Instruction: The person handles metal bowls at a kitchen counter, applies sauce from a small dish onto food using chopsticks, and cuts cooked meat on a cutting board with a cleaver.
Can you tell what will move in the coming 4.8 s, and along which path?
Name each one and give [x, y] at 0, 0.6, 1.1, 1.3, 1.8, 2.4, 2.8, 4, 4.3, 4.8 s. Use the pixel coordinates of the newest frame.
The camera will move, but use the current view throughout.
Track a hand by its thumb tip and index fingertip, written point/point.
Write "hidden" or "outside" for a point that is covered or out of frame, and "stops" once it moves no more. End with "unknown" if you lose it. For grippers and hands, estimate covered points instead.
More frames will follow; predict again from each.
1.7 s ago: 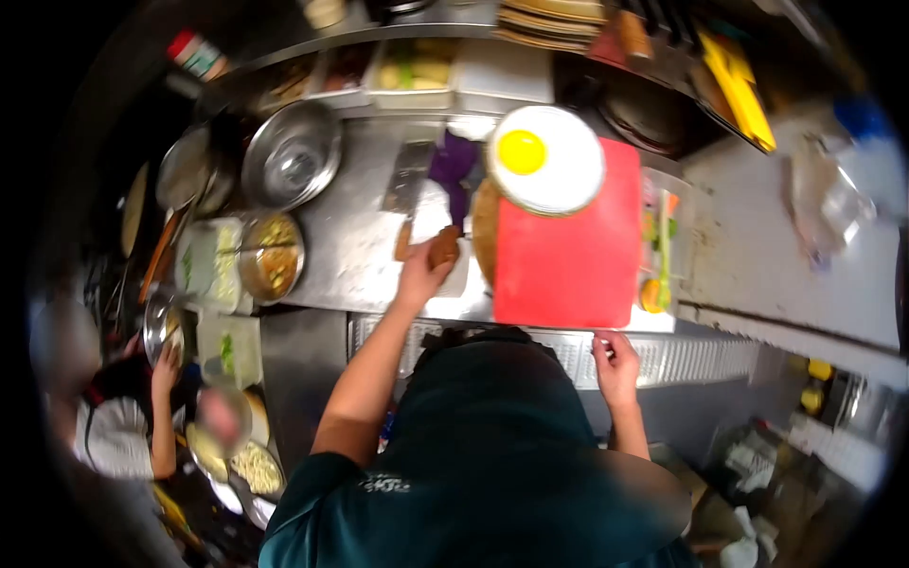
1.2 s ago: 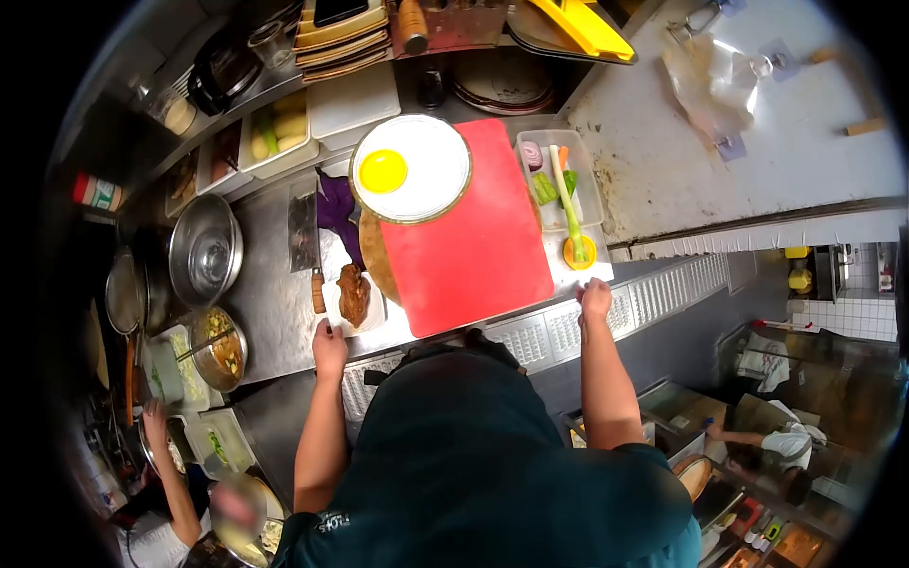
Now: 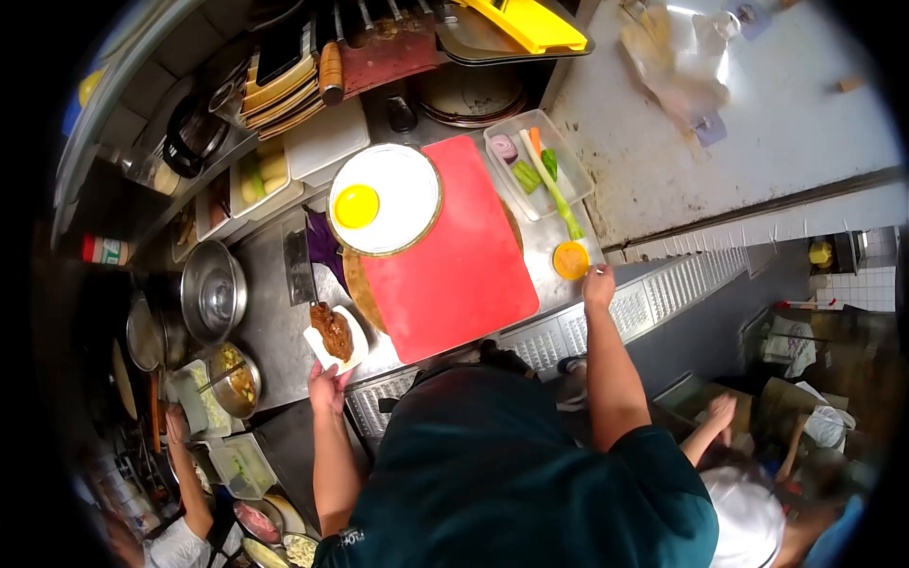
piece of brown cooked meat: [332, 331] [397, 291] [598, 284] [597, 283] [581, 251] stops
small white square dish: [337, 341] [400, 304] [595, 296] [597, 294] [579, 259] stops
yellow dish full of sauce: [571, 260] [582, 277] [646, 367] [655, 388] [660, 356] [557, 292] [446, 292] [418, 284] stops
left hand: [334, 365]/[329, 351] [376, 331]/[375, 309] [569, 309]/[573, 290] [576, 309]/[577, 292] [574, 285]/[572, 285] [333, 342]/[318, 331] [324, 354]/[305, 341] [288, 288]/[273, 271] [288, 288]/[274, 273] [294, 281]/[280, 265]
right hand: [593, 265]/[596, 265] [592, 290]/[594, 289] [652, 379]/[653, 377] [662, 398]/[663, 397] [666, 368]/[670, 364] [578, 296]/[577, 292] [467, 294]/[469, 289] [470, 306]/[474, 295] [472, 307]/[474, 297] [478, 315]/[482, 306]

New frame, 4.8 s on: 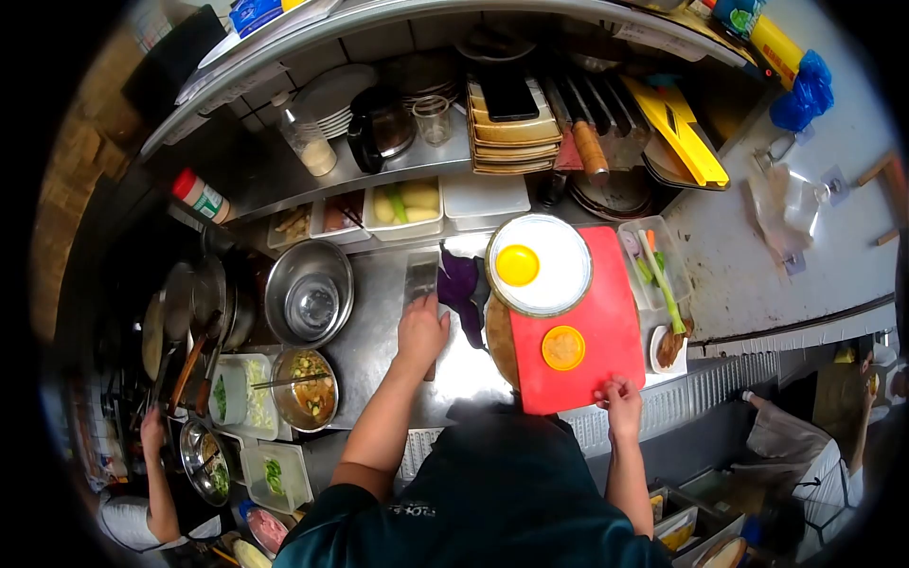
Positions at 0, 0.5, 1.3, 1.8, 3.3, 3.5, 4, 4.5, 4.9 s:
yellow dish full of sauce: [562, 348] [562, 348] [562, 348] [562, 348] [490, 381] [475, 386] [422, 426] [401, 453] [394, 445]
left hand: [447, 316]/[435, 296] [413, 293]/[403, 283] [430, 250]/[419, 223] [513, 365]/[513, 345] [478, 394]/[484, 375] [463, 400]/[467, 378] [417, 440]/[416, 420] [401, 469]/[395, 452] [394, 461]/[389, 444]
right hand: [608, 383]/[610, 376] [611, 386]/[614, 379] [626, 410]/[630, 403] [586, 350]/[592, 338] [656, 112]/[672, 79] outside [374, 308]/[356, 306] [369, 237]/[346, 222] [358, 227]/[358, 226]

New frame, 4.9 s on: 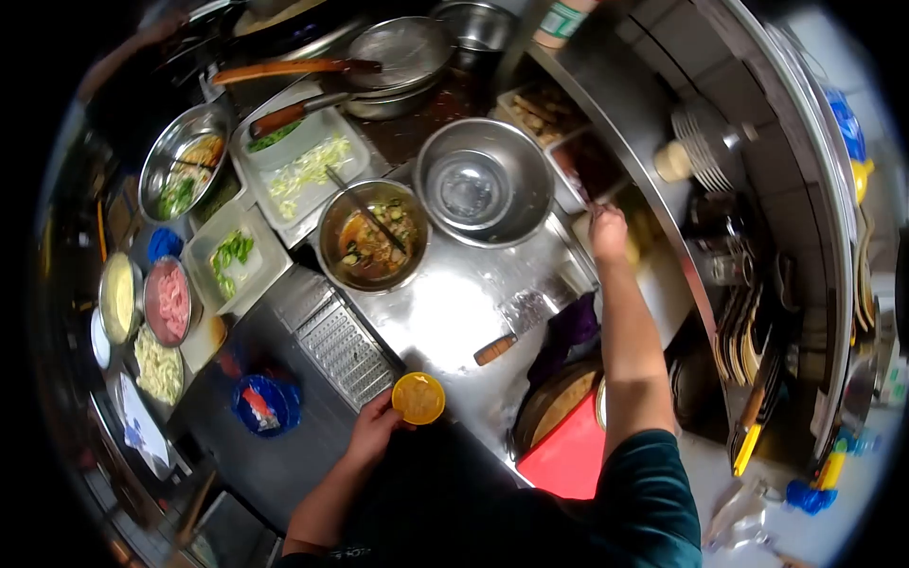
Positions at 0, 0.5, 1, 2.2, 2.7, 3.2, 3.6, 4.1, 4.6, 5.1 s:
yellow dish full of sauce: [418, 399] [486, 389] [551, 433] [632, 372] [632, 377] [631, 385] [625, 381] [610, 367] [612, 371] [625, 381]
pair of dark chopsticks: [582, 189] [648, 414] [637, 492] [659, 431] [647, 429] [638, 432] [643, 433] [644, 430] [658, 440] [639, 430]
left hand: [402, 411]/[410, 390] [481, 397]/[494, 385] [557, 441]/[569, 431] [633, 386]/[642, 376] [634, 392]/[644, 382] [634, 399]/[642, 389] [627, 395]/[636, 385] [612, 385]/[623, 374] [613, 387]/[623, 376] [626, 397]/[636, 385]
right hand: [595, 214]/[593, 211] [668, 448]/[673, 444] [643, 501]/[646, 499] [669, 460]/[671, 448] [655, 455]/[660, 449] [649, 453]/[650, 446] [653, 456]/[655, 449] [645, 453]/[651, 446] [662, 463]/[668, 455] [646, 455]/[649, 445]

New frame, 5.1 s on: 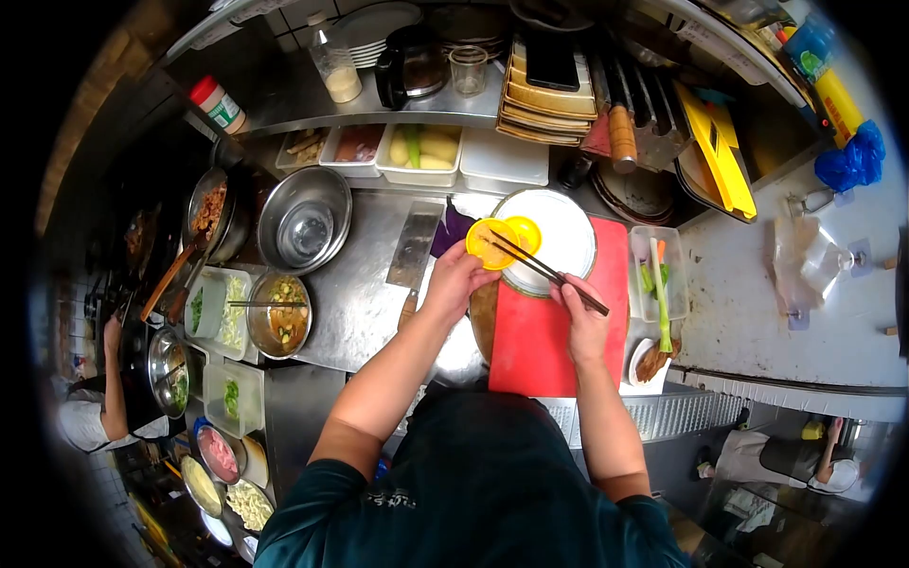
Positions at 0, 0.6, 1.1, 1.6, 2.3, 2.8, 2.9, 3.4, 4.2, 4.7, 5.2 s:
yellow dish full of sauce: [491, 244] [487, 245] [475, 246] [482, 245] [493, 249] [487, 247] [484, 245] [480, 245] [449, 270] [399, 304] [386, 313]
pair of dark chopsticks: [547, 271] [558, 271] [566, 266] [554, 277] [556, 274] [573, 264] [577, 263] [575, 264] [540, 281] [508, 277] [494, 286]
left hand: [480, 258]/[488, 238] [478, 258]/[484, 240] [466, 260]/[472, 243] [473, 261]/[478, 240] [483, 263]/[489, 240] [478, 260]/[484, 241] [475, 260]/[481, 241] [469, 260]/[475, 240] [438, 290]/[444, 267] [391, 324]/[393, 301] [378, 335]/[381, 311]
right hand: [566, 288]/[564, 276] [583, 289]/[580, 280] [585, 278]/[584, 269] [574, 289]/[571, 276] [576, 290]/[576, 280] [590, 279]/[589, 269] [588, 276]/[587, 267] [581, 276]/[582, 264] [563, 300]/[561, 288] [552, 312]/[543, 298] [537, 311]/[526, 299]

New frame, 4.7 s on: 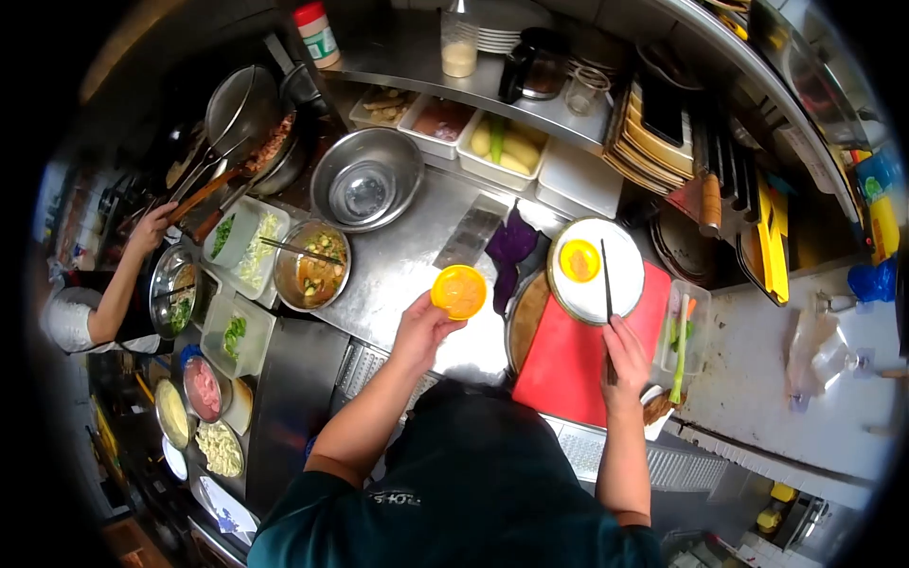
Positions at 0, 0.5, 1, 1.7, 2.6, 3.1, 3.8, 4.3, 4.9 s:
yellow dish full of sauce: [459, 293] [443, 297] [390, 332] [364, 318] [588, 124] [648, 90] [633, 122] [460, 103] [420, 60]
pair of dark chopsticks: [608, 301] [590, 307] [441, 157] hidden [422, 126] stops
left hand: [447, 309]/[453, 288] [430, 317]/[437, 294] [382, 353]/[386, 328] [358, 336]/[360, 317] [565, 126]/[571, 115] [631, 85]/[638, 87] [615, 108]/[621, 103] [436, 106]/[445, 97] [392, 65]/[385, 67]
right hand: [609, 340]/[606, 325] [592, 336]/[588, 322] [456, 186]/[437, 168] [418, 150]/[405, 120] [627, 417]/[646, 400] [636, 446]/[654, 432] [640, 423]/[657, 405] [600, 388]/[611, 364] [604, 416]/[619, 397]

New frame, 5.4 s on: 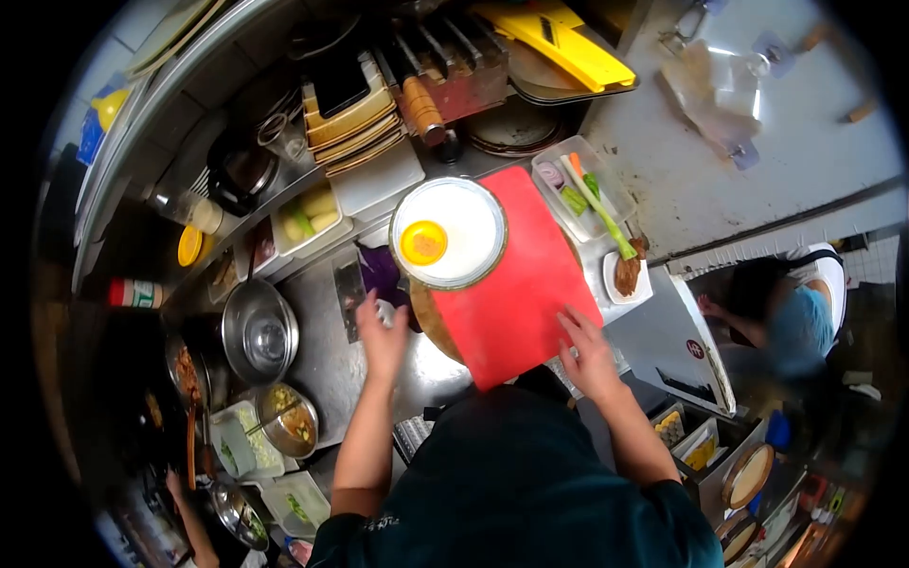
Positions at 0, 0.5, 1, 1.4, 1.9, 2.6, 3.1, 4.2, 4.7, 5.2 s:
small yellow dipping dish: [423, 243] [432, 237] [328, 320] [342, 364] [344, 374] stops
blue tissue pack: [92, 138] [92, 138] [92, 138] [92, 138] [92, 138] hidden [465, 386] [460, 377] [408, 360] [54, 262]
white paper tissue: hidden hidden hidden hidden hidden hidden hidden [441, 339] [520, 336] [562, 358]
left hand: [396, 309]/[371, 290] [448, 255]/[419, 214] [350, 328]/[311, 307] [356, 359]/[320, 356] [72, 218]/[55, 218] unknown
right hand: [564, 343]/[562, 317] [607, 346]/[608, 320] [601, 340]/[598, 315] [565, 346]/[558, 320] [561, 364]/[554, 337] [577, 380]/[579, 356] [466, 378]/[446, 370] [484, 376]/[472, 366] [569, 322]/[553, 297] [584, 345]/[580, 338]

